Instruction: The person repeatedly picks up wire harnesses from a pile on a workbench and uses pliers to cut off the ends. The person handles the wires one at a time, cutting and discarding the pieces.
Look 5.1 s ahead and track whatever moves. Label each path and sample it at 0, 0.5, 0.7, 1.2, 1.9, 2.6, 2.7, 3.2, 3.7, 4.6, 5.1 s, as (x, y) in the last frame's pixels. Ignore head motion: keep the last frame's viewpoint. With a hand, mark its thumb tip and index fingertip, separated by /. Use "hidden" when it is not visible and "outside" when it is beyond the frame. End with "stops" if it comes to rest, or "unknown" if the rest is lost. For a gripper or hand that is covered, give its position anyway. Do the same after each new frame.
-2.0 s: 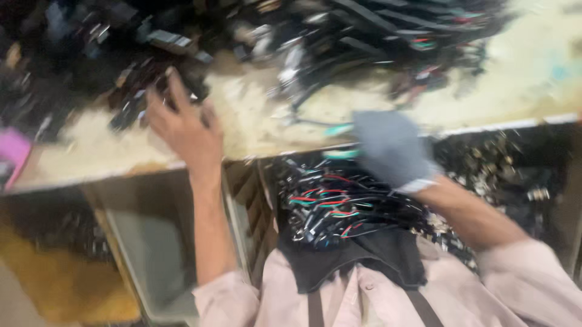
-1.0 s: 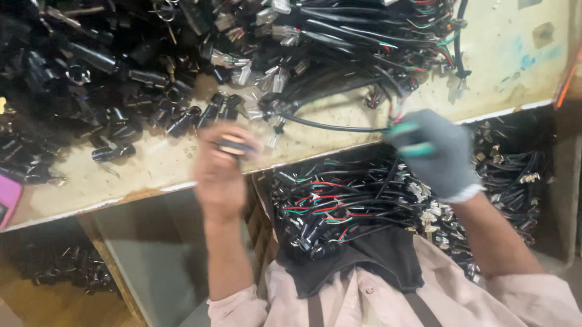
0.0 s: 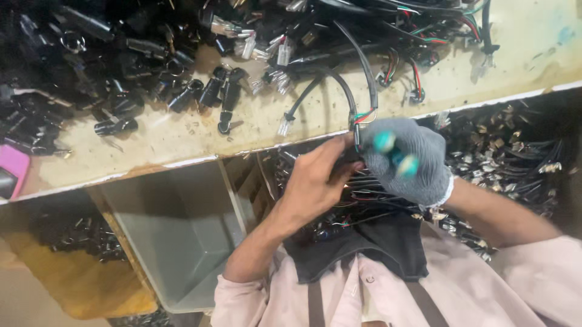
teal-handled pliers: (393, 154) (398, 143) (538, 157) (436, 67) (391, 117) (517, 141) (496, 147) (413, 61) (436, 48) (438, 101) (386, 157)
black lock cylinder: (346, 156) (352, 165) (355, 180) (390, 228) hidden hidden hidden hidden hidden hidden hidden
black wire harness: (366, 68) (371, 71) (367, 73) (374, 154) hidden hidden hidden hidden hidden hidden hidden
black lock cylinder: hidden hidden hidden hidden (304, 145) (335, 165) (338, 170) (331, 187) hidden hidden hidden
black wire harness: hidden hidden hidden hidden (393, 53) (347, 81) (347, 89) (334, 98) hidden hidden hidden
black wire harness: hidden hidden hidden hidden hidden hidden hidden hidden hidden (374, 46) (327, 91)
left hand: (358, 167)/(354, 139) (353, 173)/(356, 144) (367, 187)/(363, 157) (380, 237)/(408, 195) (317, 155)/(310, 130) (352, 172)/(348, 146) (352, 178)/(350, 152) (370, 194)/(375, 150) (284, 148)/(278, 136) (338, 169)/(352, 151) (343, 173)/(336, 148)
right hand: (368, 159)/(366, 146) (371, 160)/(380, 142) (404, 150)/(412, 133) (401, 79)/(392, 69) (397, 114)/(405, 105) (385, 152)/(387, 141) (374, 156)/(376, 145) (364, 67)/(368, 56) (395, 70)/(406, 53) (413, 96)/(416, 69) (361, 154)/(363, 143)

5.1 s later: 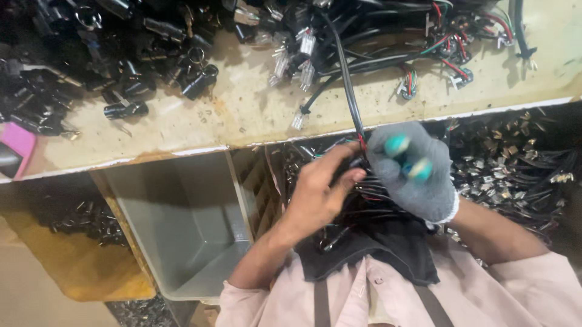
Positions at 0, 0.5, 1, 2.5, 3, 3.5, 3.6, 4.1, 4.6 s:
teal-handled pliers: (405, 159) (405, 144) (481, 89) (407, 207) (503, 128) (404, 115) (361, 64) (362, 84) (385, 95)
black lock cylinder: (347, 166) (355, 171) (351, 181) hidden hidden hidden hidden hidden hidden
black lock cylinder: hidden hidden hidden (349, 169) (344, 179) (343, 190) (403, 223) (341, 202) hidden
black wire harness: hidden hidden hidden (340, 105) (335, 110) (331, 111) (385, 146) hidden hidden
black wire harness: hidden hidden hidden hidden hidden hidden hidden (310, 89) (321, 93)
left hand: (359, 173)/(354, 147) (364, 180)/(362, 151) (373, 194)/(368, 163) (366, 172)/(367, 148) (363, 189)/(361, 166) (376, 200)/(379, 135) (418, 243)/(423, 168) (209, 105)/(174, 77) (340, 171)/(333, 133)
right hand: (378, 154)/(381, 143) (372, 166)/(374, 152) (391, 119)/(385, 119) (377, 189)/(371, 175) (382, 154)/(383, 138) (389, 99)/(396, 77) (377, 51)/(380, 32) (375, 83)/(372, 58) (402, 92)/(402, 68)

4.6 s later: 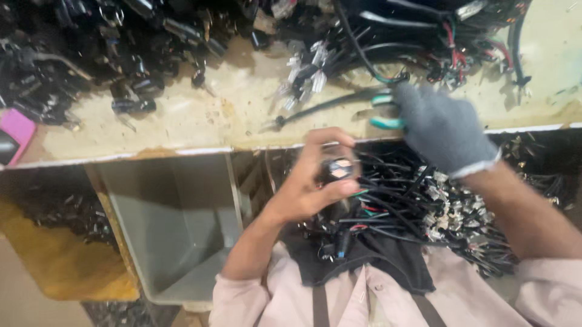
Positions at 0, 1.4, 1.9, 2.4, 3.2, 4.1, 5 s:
teal-handled pliers: (389, 111) (395, 110) (400, 145) (446, 97) (388, 171) (409, 103) (422, 162)
black lock cylinder: hidden (253, 28) (260, 79) (346, 179) (344, 180) hidden hidden
black wire harness: (356, 45) (359, 48) (356, 67) (374, 73) (301, 152) hidden hidden
black wire harness: hidden hidden hidden hidden (399, 65) (368, 75) (311, 112)
left hand: (345, 180)/(340, 143) (264, 52)/(266, 24) (271, 93)/(257, 68) (349, 190)/(358, 166) (355, 185)/(347, 162) (210, 46)/(215, 44) (358, 174)/(356, 152)
right hand: (405, 109)/(407, 87) (409, 116)/(406, 96) (411, 140)/(401, 127) (411, 121)/(416, 112) (378, 161)/(378, 159) (404, 108)/(423, 98) (380, 158)/(384, 152)

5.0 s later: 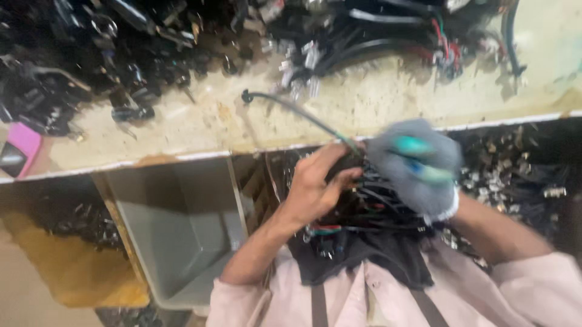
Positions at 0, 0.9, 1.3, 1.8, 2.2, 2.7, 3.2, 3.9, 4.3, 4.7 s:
teal-handled pliers: (418, 159) (390, 134) (415, 93) (423, 175) (389, 211) (495, 179) (404, 58) (406, 101) (406, 104) (436, 152)
black lock cylinder: hidden hidden (281, 140) (330, 174) (338, 167) (345, 178) (345, 188) hidden hidden hidden
black wire harness: hidden (338, 93) (349, 85) (313, 115) (293, 132) (302, 146) (449, 231) hidden hidden hidden
black lock cylinder: hidden hidden hidden hidden hidden hidden hidden hidden (174, 79) (348, 165)
black wire harness: hidden hidden hidden hidden hidden hidden hidden (369, 77) (370, 75) (363, 108)
left hand: (356, 173)/(353, 151) (197, 65)/(204, 49) (293, 167)/(275, 125) (342, 181)/(350, 153) (356, 175)/(356, 156) (364, 181)/(366, 171) (366, 221)/(357, 167) (197, 68)/(162, 57) (196, 77)/(185, 69) (348, 177)/(355, 146)
right hand: (376, 156)/(380, 150) (396, 126)/(395, 118) (407, 101)/(417, 81) (375, 167)/(378, 172) (354, 199)/(357, 198) (385, 173)/(391, 167) (387, 84)/(403, 70) (410, 117)/(415, 89) (413, 108)/(417, 86) (384, 162)/(387, 150)

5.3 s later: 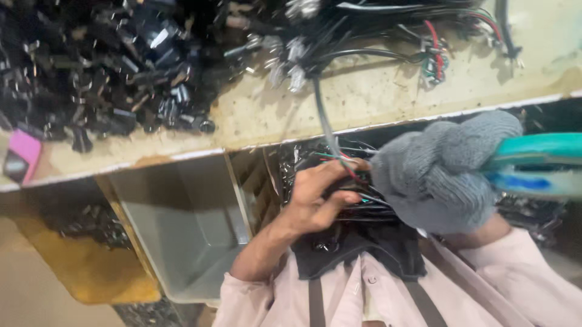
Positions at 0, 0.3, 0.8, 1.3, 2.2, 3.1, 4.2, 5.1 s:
teal-handled pliers: (518, 165) (449, 47) (368, 126) (406, 111) (351, 231) (471, 86) (528, 78) (499, 103)
black lock cylinder: (341, 186) (380, 212) hidden hidden hidden hidden hidden hidden
black wire harness: (326, 123) (388, 137) hidden hidden hidden hidden hidden hidden
black lock cylinder: hidden hidden (195, 69) (224, 91) (354, 165) (343, 175) hidden hidden
black wire harness: hidden hidden hidden (392, 48) (350, 112) (357, 100) hidden hidden
black lock cylinder: hidden hidden hidden hidden hidden hidden (289, 133) (352, 171)
black wire harness: hidden hidden hidden hidden hidden hidden (394, 51) (350, 101)
left hand: (352, 192)/(353, 168) (381, 221)/(412, 193) (224, 86)/(213, 48) (247, 95)/(228, 88) (365, 180)/(375, 140) (364, 182)/(368, 148) (312, 135)/(287, 107) (368, 181)/(363, 151)
right hand: (407, 169)/(409, 161) (415, 67)/(417, 59) (377, 99)/(364, 84) (402, 108)/(412, 89) (358, 217)/(351, 196) (408, 116)/(425, 130) (441, 98)/(448, 107) (395, 133)/(387, 137)

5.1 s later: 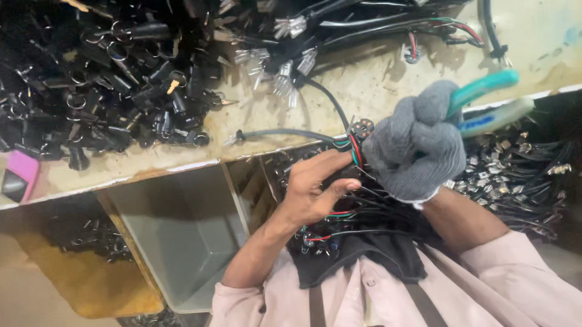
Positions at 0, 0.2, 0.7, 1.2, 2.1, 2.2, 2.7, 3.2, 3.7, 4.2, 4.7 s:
teal-handled pliers: (479, 104) (452, 96) (345, 116) (375, 122) (462, 141) (425, 218) (439, 183) (562, 180) (390, 60) (374, 101) (368, 183)
black lock cylinder: (344, 175) (345, 177) (388, 232) hidden hidden hidden hidden hidden hidden hidden hidden
black wire harness: (336, 107) (338, 106) (391, 255) hidden hidden hidden hidden hidden hidden hidden hidden
black wire harness: (296, 134) (296, 134) (279, 143) (313, 119) (323, 125) (321, 149) (288, 156) (296, 160) (419, 244) hidden hidden
black lock cylinder: hidden hidden hidden hidden (326, 172) (335, 178) (332, 175) (338, 182) (323, 203) hidden hidden
black lock cylinder: hidden hidden hidden hidden hidden hidden hidden hidden hidden (293, 120) (338, 149)
black wire harness: hidden hidden hidden hidden hidden hidden hidden hidden hidden (388, 56) (366, 88)
left hand: (360, 184)/(353, 155) (361, 187)/(360, 155) (364, 228)/(414, 199) (220, 99)/(177, 67) (331, 179)/(348, 160) (343, 180)/(352, 166) (338, 171)/(342, 157) (354, 180)/(356, 164) (320, 196)/(323, 161) (288, 128)/(297, 99) (353, 152)/(356, 134)
right hand: (380, 138)/(373, 142) (395, 111)/(388, 111) (344, 124)/(331, 106) (381, 103)/(374, 96) (405, 154)/(415, 145) (379, 180)/(381, 178) (354, 189)/(349, 159) (414, 177)/(419, 163) (398, 57)/(418, 46) (383, 105)/(389, 85) (360, 156)/(359, 146)

